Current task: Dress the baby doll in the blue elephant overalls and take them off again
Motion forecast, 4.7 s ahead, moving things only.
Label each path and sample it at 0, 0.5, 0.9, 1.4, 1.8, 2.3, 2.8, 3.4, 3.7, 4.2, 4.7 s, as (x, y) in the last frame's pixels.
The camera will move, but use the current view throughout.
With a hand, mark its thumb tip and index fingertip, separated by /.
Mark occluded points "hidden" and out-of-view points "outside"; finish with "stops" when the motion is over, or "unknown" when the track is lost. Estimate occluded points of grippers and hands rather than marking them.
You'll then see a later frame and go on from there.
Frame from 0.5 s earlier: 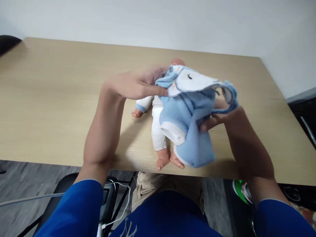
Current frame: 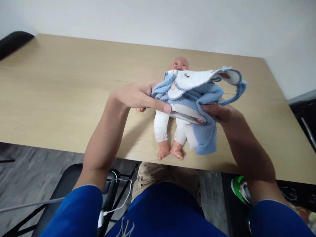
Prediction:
blue elephant overalls: (195, 105) (192, 131) (172, 137) (174, 123) (171, 139) (171, 137) (171, 125) (179, 126) (179, 127) (185, 129) (187, 130)
right hand: (197, 108)/(188, 101) (187, 131)/(190, 121) (171, 140)/(173, 129) (175, 121)/(178, 115) (169, 140)/(175, 135) (168, 136)/(169, 126) (170, 130)/(176, 128) (188, 113)/(186, 115) (186, 119)/(182, 120) (194, 112)/(184, 111) (195, 120)/(186, 120)

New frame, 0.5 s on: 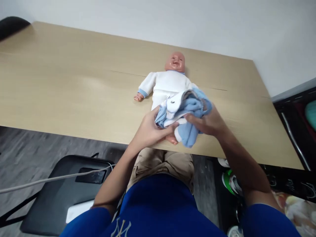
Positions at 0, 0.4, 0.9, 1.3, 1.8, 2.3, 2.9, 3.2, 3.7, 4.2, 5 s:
blue elephant overalls: (185, 115) (168, 124) (170, 113) (166, 125) (167, 126) (167, 113) (174, 115) (174, 115) (179, 117) stops
left hand: (179, 122)/(174, 112) (159, 125)/(156, 124) (161, 111)/(160, 113) (157, 124)/(154, 127) (156, 126)/(157, 123) (153, 110)/(154, 112) (161, 117)/(161, 101) (165, 93)/(164, 98) (185, 100)/(185, 100) (181, 114)/(182, 114) (177, 116)/(177, 115)
right hand: (181, 114)/(183, 107) (166, 127)/(168, 117) (170, 110)/(173, 105) (164, 125)/(170, 121) (163, 125)/(164, 115) (166, 118)/(171, 116) (183, 103)/(181, 106) (180, 107)/(177, 110) (187, 100)/(179, 101) (188, 107)/(181, 110) (194, 131)/(184, 129)

